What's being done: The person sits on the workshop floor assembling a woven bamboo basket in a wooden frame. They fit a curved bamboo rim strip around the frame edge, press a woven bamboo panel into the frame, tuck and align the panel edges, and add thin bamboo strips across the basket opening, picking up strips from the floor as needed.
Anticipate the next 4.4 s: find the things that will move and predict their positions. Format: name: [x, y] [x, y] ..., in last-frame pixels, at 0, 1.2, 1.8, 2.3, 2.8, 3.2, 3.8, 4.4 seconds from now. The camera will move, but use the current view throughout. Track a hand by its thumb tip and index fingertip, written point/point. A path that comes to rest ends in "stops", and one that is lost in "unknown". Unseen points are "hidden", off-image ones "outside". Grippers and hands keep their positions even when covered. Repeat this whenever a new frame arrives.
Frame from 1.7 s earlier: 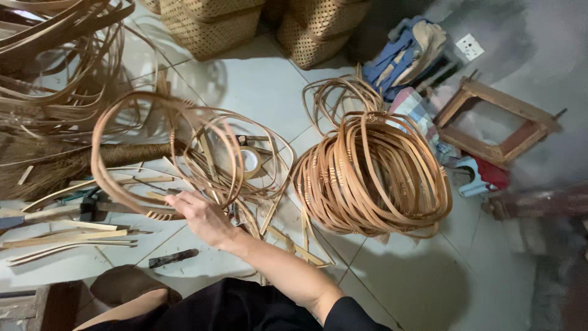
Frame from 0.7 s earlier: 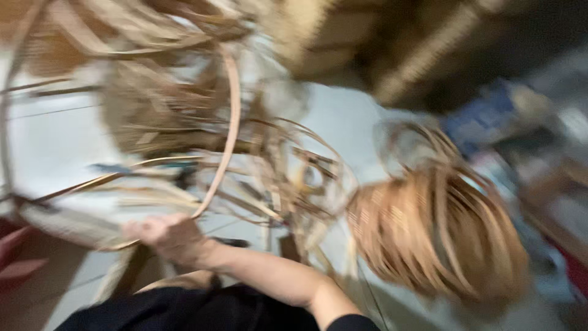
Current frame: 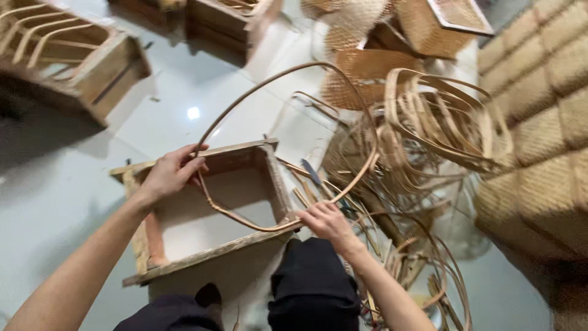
bound bamboo rim hoop: [287, 149] [389, 268] [374, 189] [230, 181] [210, 179] [213, 185] [212, 188] [213, 190]
left hand: [203, 162]/[209, 149] [232, 240]/[240, 227] [246, 224]/[255, 199] [186, 241]/[186, 236] [179, 258]/[166, 240] [185, 268]/[169, 249] [186, 268]/[167, 252] [180, 270]/[168, 253]
right hand: [303, 221]/[296, 212] [347, 287]/[352, 278] [425, 272]/[414, 255] [294, 173]/[298, 162] [275, 180]/[278, 158] [280, 201]/[281, 175] [284, 206]/[281, 181] [286, 225]/[278, 217]

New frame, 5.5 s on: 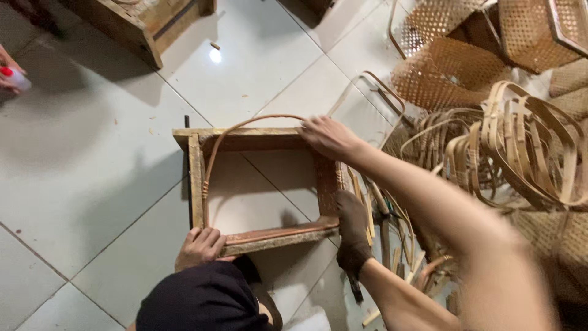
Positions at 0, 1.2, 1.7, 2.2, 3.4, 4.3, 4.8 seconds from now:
left hand: [235, 256]/[220, 238] [210, 142]/[194, 145] [267, 144]/[268, 138] [274, 139]/[270, 128] [219, 249]/[219, 238] [233, 252]/[219, 234] [216, 157]/[214, 137]
right hand: [315, 141]/[302, 128] [275, 148]/[264, 140] [298, 150]/[292, 137] [332, 154]/[327, 131] [339, 227]/[334, 221] [339, 231]/[335, 215] [304, 176]/[293, 162]

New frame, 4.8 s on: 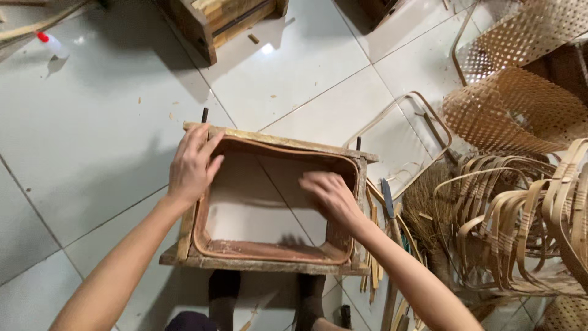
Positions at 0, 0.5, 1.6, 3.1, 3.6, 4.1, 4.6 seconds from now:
bound bamboo rim hoop: [276, 200] [277, 202] [263, 200] stops
bound bamboo rim hoop: outside outside outside outside outside outside [358, 314]
left hand: [219, 163]/[220, 141] [215, 146]/[225, 131] [192, 200]/[198, 178] [160, 192]/[160, 174] [212, 245]/[211, 242] [331, 313]/[357, 269] [225, 129]/[237, 116]
right hand: [312, 203]/[303, 185] [288, 154]/[284, 149] [362, 200]/[363, 191] [385, 259]/[392, 249] outside outside [342, 283]/[322, 261]

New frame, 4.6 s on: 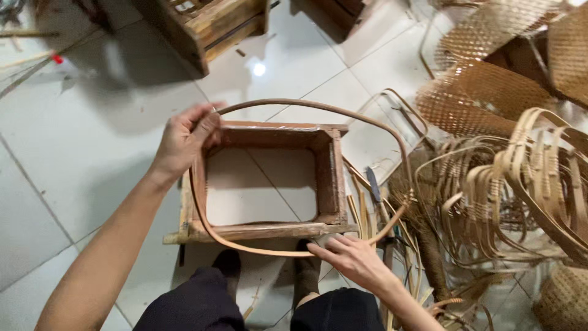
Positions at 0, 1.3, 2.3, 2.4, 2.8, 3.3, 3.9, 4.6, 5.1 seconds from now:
bound bamboo rim hoop: [301, 177] [267, 163] [260, 166] [259, 167] [261, 171] [260, 177] [253, 176] [259, 179] [260, 181]
left hand: [217, 115]/[227, 107] [220, 246]/[204, 227] [222, 245]/[207, 228] [225, 246]/[205, 228] [226, 251]/[208, 228] [224, 257]/[208, 236] [223, 260]/[207, 239] [203, 151]/[187, 151] [206, 152]/[187, 145]
right hand: [333, 258]/[313, 239] [320, 189]/[336, 168] [337, 206]/[342, 179] [331, 214]/[334, 199] [328, 236]/[329, 223] [328, 241]/[333, 233] [348, 205]/[336, 194] [282, 147]/[267, 137] [277, 156]/[267, 148]

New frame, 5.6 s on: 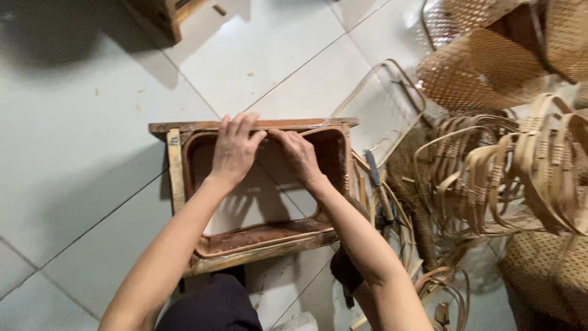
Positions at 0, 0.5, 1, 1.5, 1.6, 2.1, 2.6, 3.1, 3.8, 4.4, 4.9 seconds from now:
bound bamboo rim hoop: [266, 188] [262, 189] [260, 191] [264, 194] [266, 193] [272, 174] [270, 171] [270, 182] [268, 187] [269, 181] [269, 181]
rectangular wooden mould frame: [262, 193] [262, 193] [262, 193] [262, 193] [262, 193] [262, 193] [262, 193] [262, 193] [262, 193] [268, 178] [222, 154]
left hand: [259, 142]/[260, 131] [272, 149]/[268, 142] [276, 149]/[267, 142] [277, 146]/[270, 139] [278, 143]/[271, 136] [295, 139]/[276, 111] [291, 134]/[275, 114] [278, 260]/[280, 236] [277, 260]/[272, 238] [276, 236]/[273, 225] [39, 288]/outside
right hand: [281, 143]/[272, 129] [341, 169]/[352, 139] [340, 176]/[349, 144] [355, 236]/[338, 216] [349, 234]/[340, 217] [256, 241]/[259, 235] [253, 237]/[248, 234] [325, 245]/[312, 227] [312, 254]/[313, 232] [245, 124]/[258, 105] [234, 128]/[229, 96]

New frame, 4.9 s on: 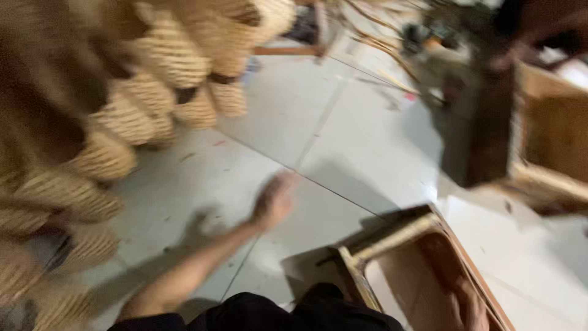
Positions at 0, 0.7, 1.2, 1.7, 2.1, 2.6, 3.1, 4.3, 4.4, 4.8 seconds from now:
rectangular wooden mould frame: [418, 280] [396, 234] [396, 234] outside outside stops
woven bamboo panel loop: hidden outside outside [189, 301] outside [436, 323] [448, 322] [439, 285] [441, 293] outside
left hand: [290, 202]/[293, 181] outside outside unknown
right hand: [448, 283]/[472, 269] [314, 274]/[315, 264] unknown

